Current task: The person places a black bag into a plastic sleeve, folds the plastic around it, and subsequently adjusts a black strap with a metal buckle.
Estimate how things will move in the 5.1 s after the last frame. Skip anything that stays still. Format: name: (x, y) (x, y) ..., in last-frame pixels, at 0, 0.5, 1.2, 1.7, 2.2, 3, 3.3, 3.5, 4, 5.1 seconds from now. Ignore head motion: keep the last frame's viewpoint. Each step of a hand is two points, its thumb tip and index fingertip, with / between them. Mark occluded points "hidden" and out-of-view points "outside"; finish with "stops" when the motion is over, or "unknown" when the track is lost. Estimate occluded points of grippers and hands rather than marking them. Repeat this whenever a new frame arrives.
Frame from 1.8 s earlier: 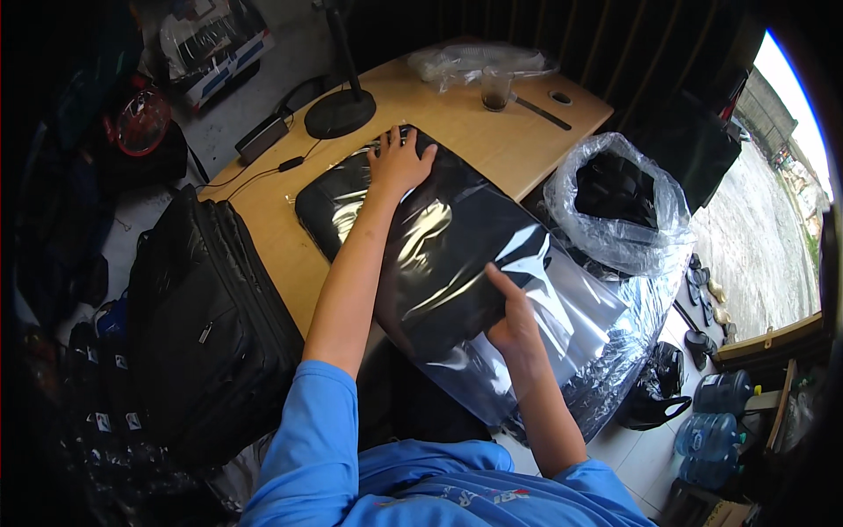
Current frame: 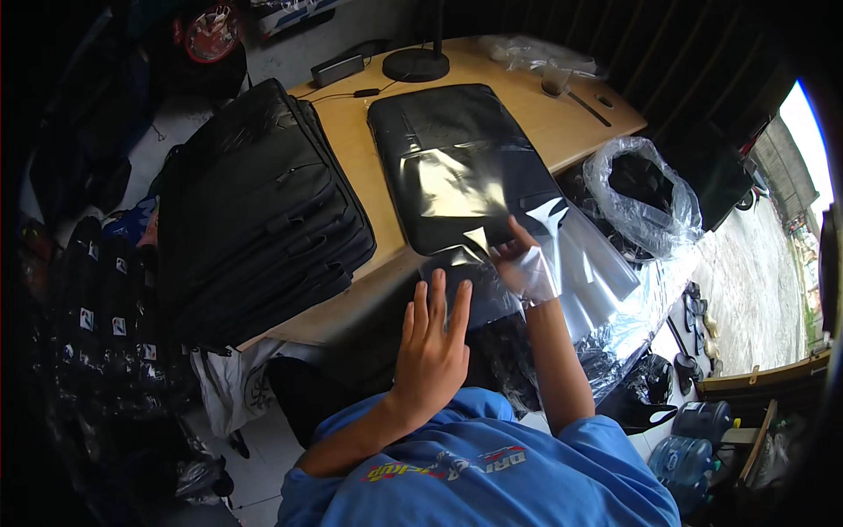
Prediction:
black laptop bag in clear plastic sleeve: (458, 169) (458, 170) (460, 174) (489, 154) (200, 218) (261, 493) (276, 489) (294, 503) (309, 487) hidden
left hand: (450, 333)/(468, 280) (427, 292)/(418, 276) (416, 242)/(427, 249) (481, 217)/(468, 214) (155, 429)/(118, 396) (245, 519)/(247, 518) (273, 521)/(275, 517) (311, 518)/(314, 517) (328, 499)/(326, 501) (151, 320)/(142, 307)
right hand: (510, 216)/(499, 212) (563, 317)/(544, 297) (547, 197)/(538, 192) (567, 219)/(561, 203) (390, 54)/(365, 56) (285, 397)/(268, 383) (314, 361)/(315, 351) (320, 359)/(323, 349) (334, 367)/(338, 360) (427, 159)/(423, 139)

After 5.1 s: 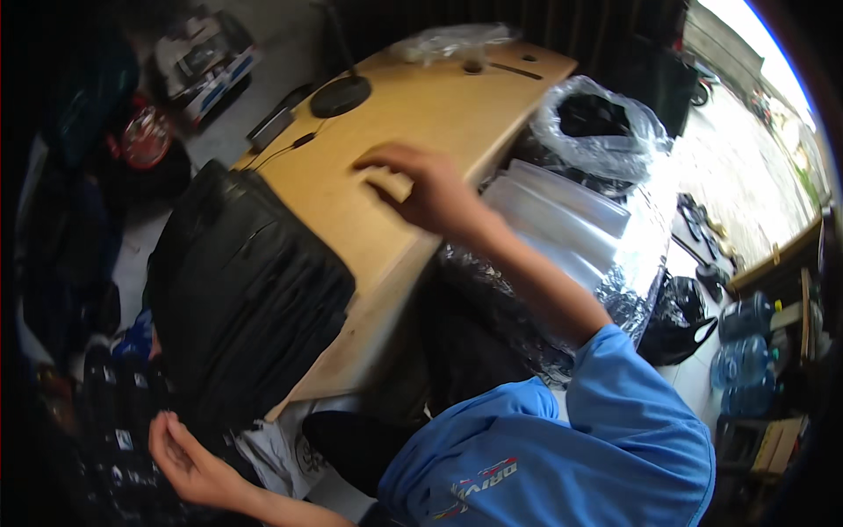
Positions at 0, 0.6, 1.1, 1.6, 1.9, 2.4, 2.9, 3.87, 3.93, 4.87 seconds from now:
bunch of black straps with metal buckles: hidden hidden (617, 60) (569, 19) (557, 26) (542, 91) (472, 159) (471, 98) (474, 84) (538, 63)
left hand: (178, 415)/(166, 406) (470, 265)/(476, 251) (520, 158)/(525, 150) (600, 38)/(554, 3) (598, 19)/(599, 21) (413, 29)/(478, 21) (451, 131)/(490, 126) (459, 31)/(488, 35) (457, 9)/(488, 17) outside
right hand: (378, 179)/(366, 162) (589, 119)/(580, 111) outside outside outside (605, 118)/(588, 109) (625, 70)/(614, 58) unknown

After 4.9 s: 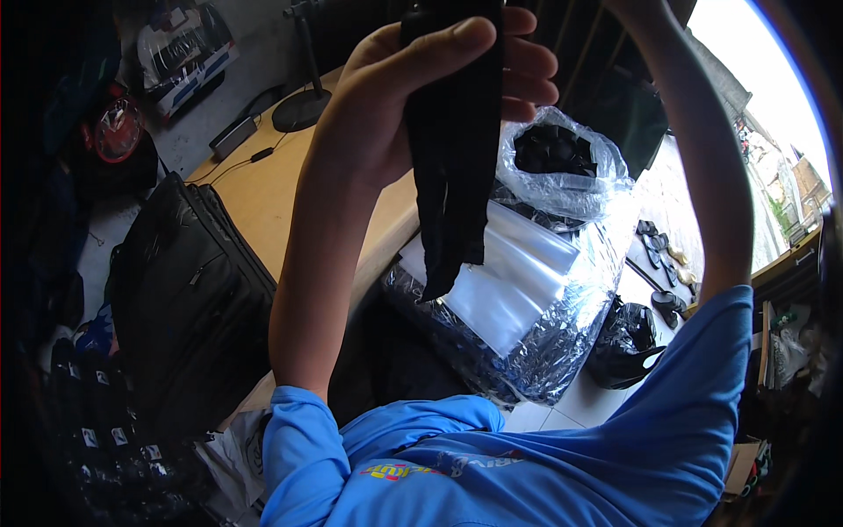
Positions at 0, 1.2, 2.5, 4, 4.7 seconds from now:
bunch of black straps with metal buckles: (454, 132) hidden (392, 109) (343, 260) (438, 215)

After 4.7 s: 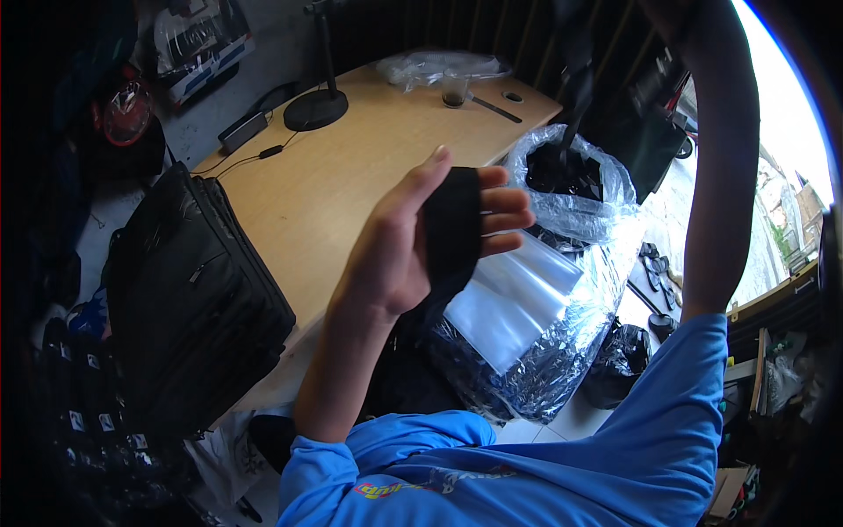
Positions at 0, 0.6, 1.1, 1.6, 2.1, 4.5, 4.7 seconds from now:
bunch of black straps with metal buckles: (450, 231) (459, 203) (442, 224) (423, 237) (368, 245) (455, 261) (444, 273)
left hand: (436, 145)/(501, 169) (442, 137)/(473, 141) (440, 154)/(457, 149) (427, 160)/(456, 159) (366, 182)/(399, 173) (495, 287)/(534, 240) (463, 319)/(521, 306)

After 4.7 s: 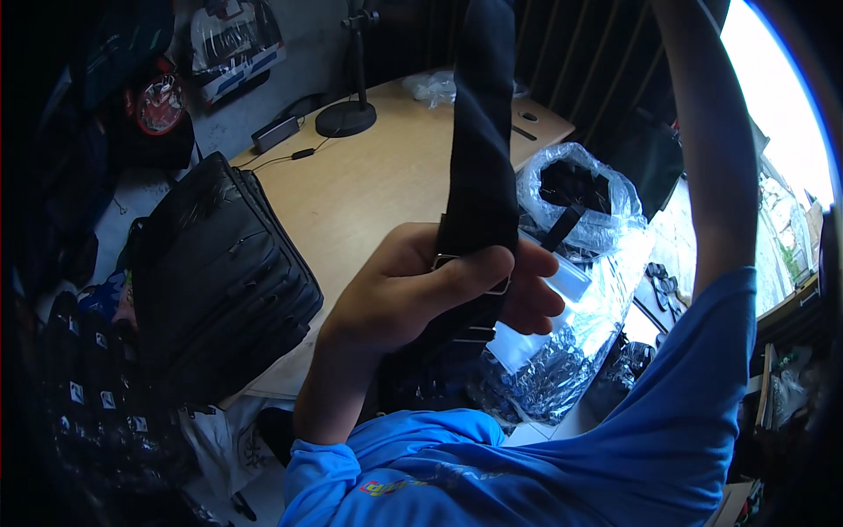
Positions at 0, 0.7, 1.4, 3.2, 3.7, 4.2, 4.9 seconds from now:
bunch of black straps with metal buckles: (474, 250) (426, 259) (440, 203) (438, 225) (422, 241) (430, 227) (557, 270)
left hand: (501, 248)/(541, 261) (476, 177)/(502, 167) (445, 141)/(460, 144) (448, 168)/(460, 163) (416, 173)/(438, 179) (417, 150)/(471, 180) (583, 323)/(601, 285)
right hand: outside (502, 239)/(498, 224) (470, 247)/(466, 221) unknown

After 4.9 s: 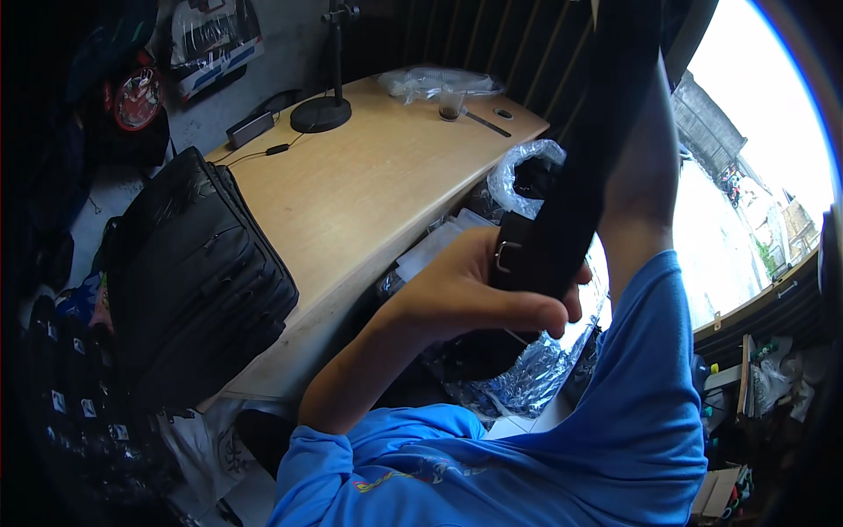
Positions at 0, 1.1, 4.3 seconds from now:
bunch of black straps with metal buckles: (529, 261) (383, 232) (472, 178)
left hand: (561, 312)/(576, 274) (316, 138)/(403, 144) (515, 188)/(507, 176)
right hand: outside (535, 157)/(534, 152) unknown

